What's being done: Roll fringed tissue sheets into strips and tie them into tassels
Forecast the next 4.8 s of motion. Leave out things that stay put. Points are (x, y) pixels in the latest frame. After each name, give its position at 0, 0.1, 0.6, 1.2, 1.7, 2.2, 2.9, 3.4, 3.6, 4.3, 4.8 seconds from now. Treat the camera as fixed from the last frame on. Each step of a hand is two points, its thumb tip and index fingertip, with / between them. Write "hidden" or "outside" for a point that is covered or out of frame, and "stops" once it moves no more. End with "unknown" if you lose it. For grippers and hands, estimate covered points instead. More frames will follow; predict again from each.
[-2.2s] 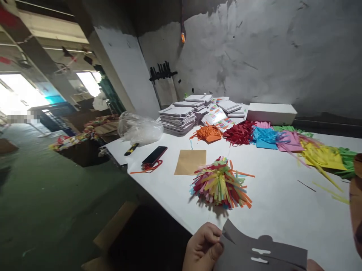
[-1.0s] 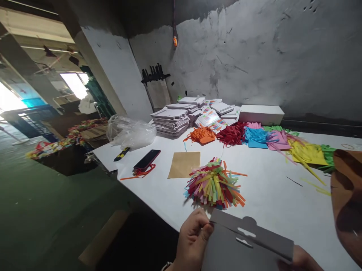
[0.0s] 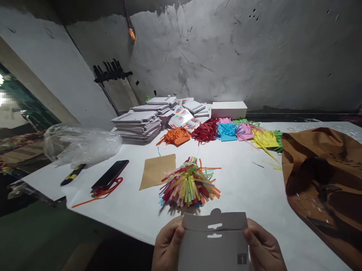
white printed cardboard envelope: (214, 252) (214, 252) (216, 257) (215, 262) outside outside outside stops
left hand: (180, 228)/(189, 242) (183, 231)/(195, 242) (192, 232)/(203, 223) (200, 235)/(206, 230) (207, 239)/(216, 228) (215, 230)/(221, 216) (214, 227)/(222, 215) (215, 227)/(222, 214) (215, 227)/(223, 214) (216, 224)/(223, 210) (216, 224)/(225, 208)

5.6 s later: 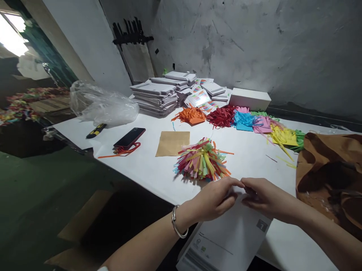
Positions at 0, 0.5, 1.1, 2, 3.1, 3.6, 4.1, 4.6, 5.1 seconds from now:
white printed cardboard envelope: (226, 237) (225, 238) (226, 239) (227, 238) (226, 239) (231, 237) (232, 237) (228, 235) (199, 225)
left hand: (232, 198)/(243, 189) (235, 197)/(245, 189) (235, 201)/(247, 190) (234, 199)/(244, 188) (237, 201)/(249, 189) (243, 194)/(245, 185) (235, 190)/(229, 200) (224, 189)/(225, 199) (196, 198)/(202, 202)
right hand: (247, 200)/(246, 199) (251, 201)/(246, 198) (252, 198)/(247, 199) (249, 203)/(252, 203) (251, 201)/(250, 202) (248, 206)/(262, 209) (269, 220)/(264, 232) (274, 228)/(259, 235) (209, 208)/(213, 208)

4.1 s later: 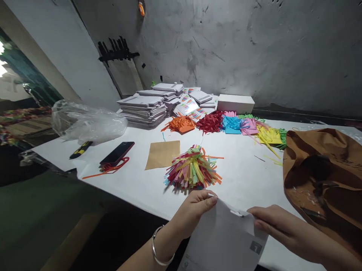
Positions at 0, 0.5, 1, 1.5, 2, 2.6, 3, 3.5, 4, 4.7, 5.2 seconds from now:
white printed cardboard envelope: (222, 245) (215, 244) (186, 237) (155, 229) (119, 208) (121, 185) (121, 185) (121, 185) (121, 185) (156, 187) (210, 210)
tan sticker sheet: (163, 154) (163, 154) (163, 154) (163, 154) (163, 154) (163, 165) (162, 163) (164, 163) (161, 154) stops
left hand: (219, 196)/(216, 207) (205, 198)/(211, 207) (178, 210)/(187, 213) (132, 199)/(143, 214) (105, 185)/(110, 202) (145, 154)/(148, 151) (149, 153)/(147, 156) (149, 152)/(145, 156) (147, 149)/(146, 146) (155, 162)/(158, 165) (216, 173)/(215, 177)
right hand: (253, 223)/(252, 236) (255, 230)/(245, 239) (194, 219)/(201, 218) (172, 212)/(177, 214) (157, 170)/(162, 173) (168, 151)/(169, 150) (161, 148)/(158, 150) (161, 146)/(158, 150) (158, 139)/(159, 141) (179, 168)/(181, 172) (225, 191)/(227, 197)

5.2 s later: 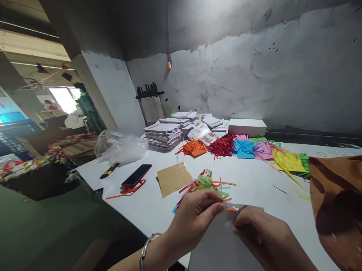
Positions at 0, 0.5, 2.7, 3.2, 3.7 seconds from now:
white printed cardboard envelope: (222, 248) (233, 254) (281, 221) (293, 234) (306, 227)
multicolored tissue tassel bundle: (204, 185) (204, 185) (214, 196) (273, 243) outside
left hand: (227, 205)/(226, 209) (241, 213)/(240, 217) (193, 212)/(199, 202) outside/(323, 257) (325, 263)/(348, 268)
right hand: (237, 227)/(239, 235) (251, 234)/(246, 239) (222, 191)/(213, 174) unknown

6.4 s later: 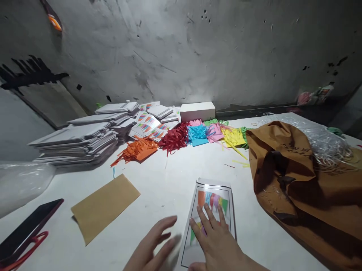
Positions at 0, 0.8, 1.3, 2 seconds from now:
white printed cardboard envelope: (210, 224) (200, 233) (195, 234) outside
left hand: (178, 228)/(180, 213) (175, 245)/(159, 205) (162, 253)/(156, 205) (152, 237)/(156, 228)
right hand: outside/(189, 219) (222, 216)/(241, 183) unknown

